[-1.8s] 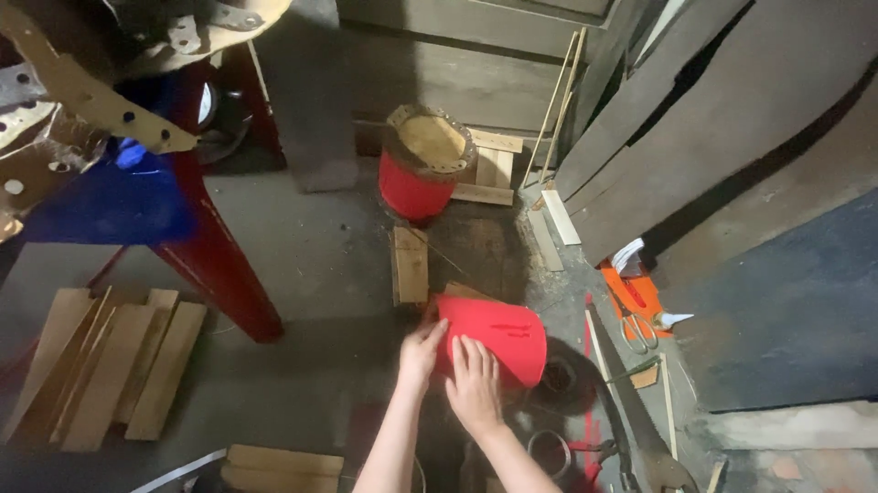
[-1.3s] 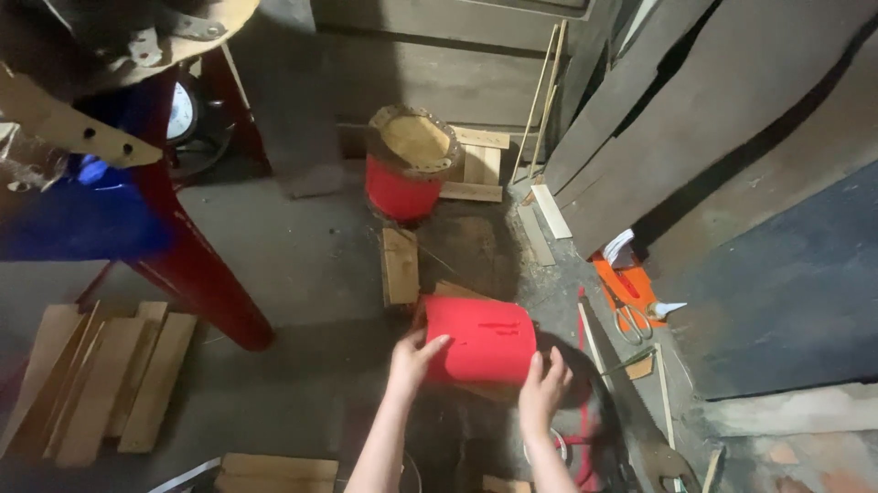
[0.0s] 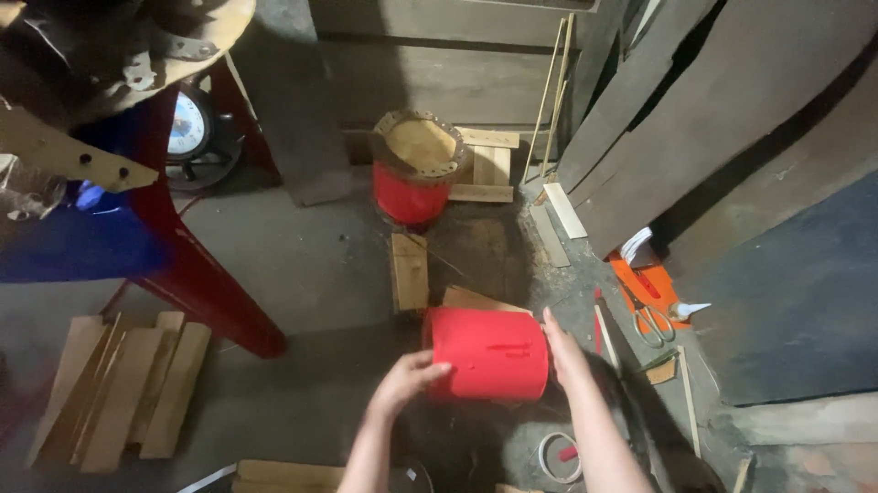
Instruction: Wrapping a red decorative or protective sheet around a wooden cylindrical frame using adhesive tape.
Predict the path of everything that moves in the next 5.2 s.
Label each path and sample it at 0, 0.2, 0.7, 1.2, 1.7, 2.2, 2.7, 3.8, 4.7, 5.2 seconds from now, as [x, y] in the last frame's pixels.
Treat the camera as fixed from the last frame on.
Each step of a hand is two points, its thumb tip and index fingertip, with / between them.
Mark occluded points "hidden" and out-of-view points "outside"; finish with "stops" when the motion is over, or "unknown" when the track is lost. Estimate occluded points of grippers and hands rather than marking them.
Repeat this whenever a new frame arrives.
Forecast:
red-wrapped open wooden cylinder: [486, 355] [484, 361] [486, 369] [497, 347] [498, 360] [506, 328] [495, 333] stops
left hand: [448, 366]/[453, 356] [431, 346]/[421, 345] [454, 345]/[442, 339] [440, 349]/[446, 344] [423, 362]/[444, 363] [450, 344]/[451, 351] [438, 356]/[442, 357] [459, 313]/[437, 300] [324, 437]/[284, 373] [292, 414]/[246, 346]
right hand: [545, 307]/[534, 324] [545, 318]/[527, 335] [562, 342]/[542, 350] [542, 343]/[538, 341] [472, 384]/[489, 359] [483, 342]/[498, 341] [458, 355]/[469, 344] [550, 329]/[566, 317] [392, 487]/[393, 449] [381, 469]/[369, 439]

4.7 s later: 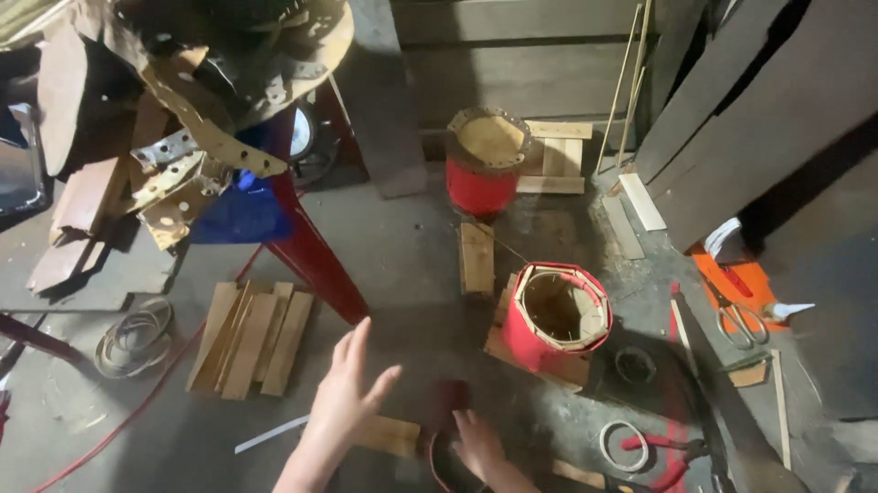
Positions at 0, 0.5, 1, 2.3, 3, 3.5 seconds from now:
small red sheet with white backing: [446, 401] [445, 393] [459, 403] [429, 411] stops
curved perforated brown strip: hidden hidden [294, 454] [302, 461] [320, 456] [276, 461]
left hand: [397, 369]/[368, 318] [373, 350]/[341, 294] [303, 335]/[280, 343] [291, 485]/[291, 476] [355, 468]/[329, 450] [284, 449]/[283, 481]
right hand: [454, 443]/[456, 411] [445, 428]/[436, 401] [477, 405]/[473, 398] [467, 449]/[464, 439] [456, 475]/[450, 467] [461, 485]/[455, 474]

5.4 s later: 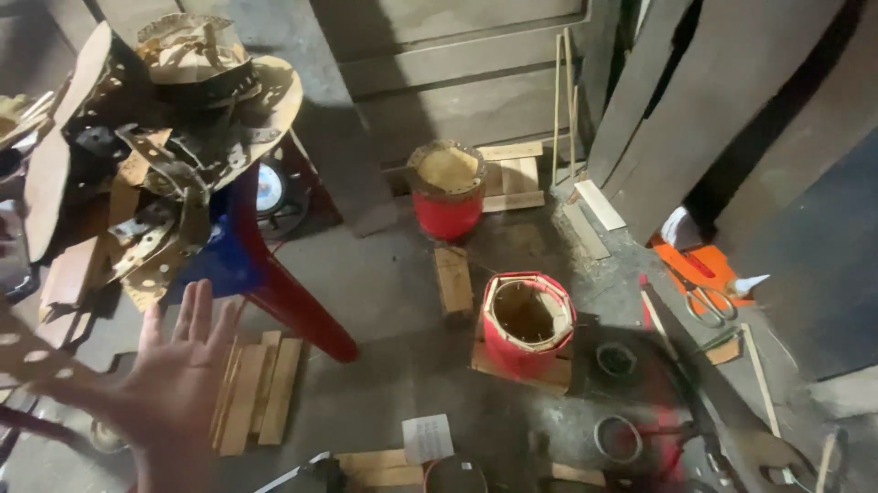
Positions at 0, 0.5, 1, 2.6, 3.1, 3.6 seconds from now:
curved perforated brown strip: [33, 359] [44, 384] [50, 395] [398, 417] [398, 417] hidden
pale round drumhead disc: [45, 192] [45, 192] [45, 192] outside [20, 214] [372, 357]
left hand: [44, 388]/[155, 310] [77, 294]/[25, 269] [97, 145]/[82, 98] [99, 269]/outside [46, 281]/[22, 309] [350, 379]/[362, 383]

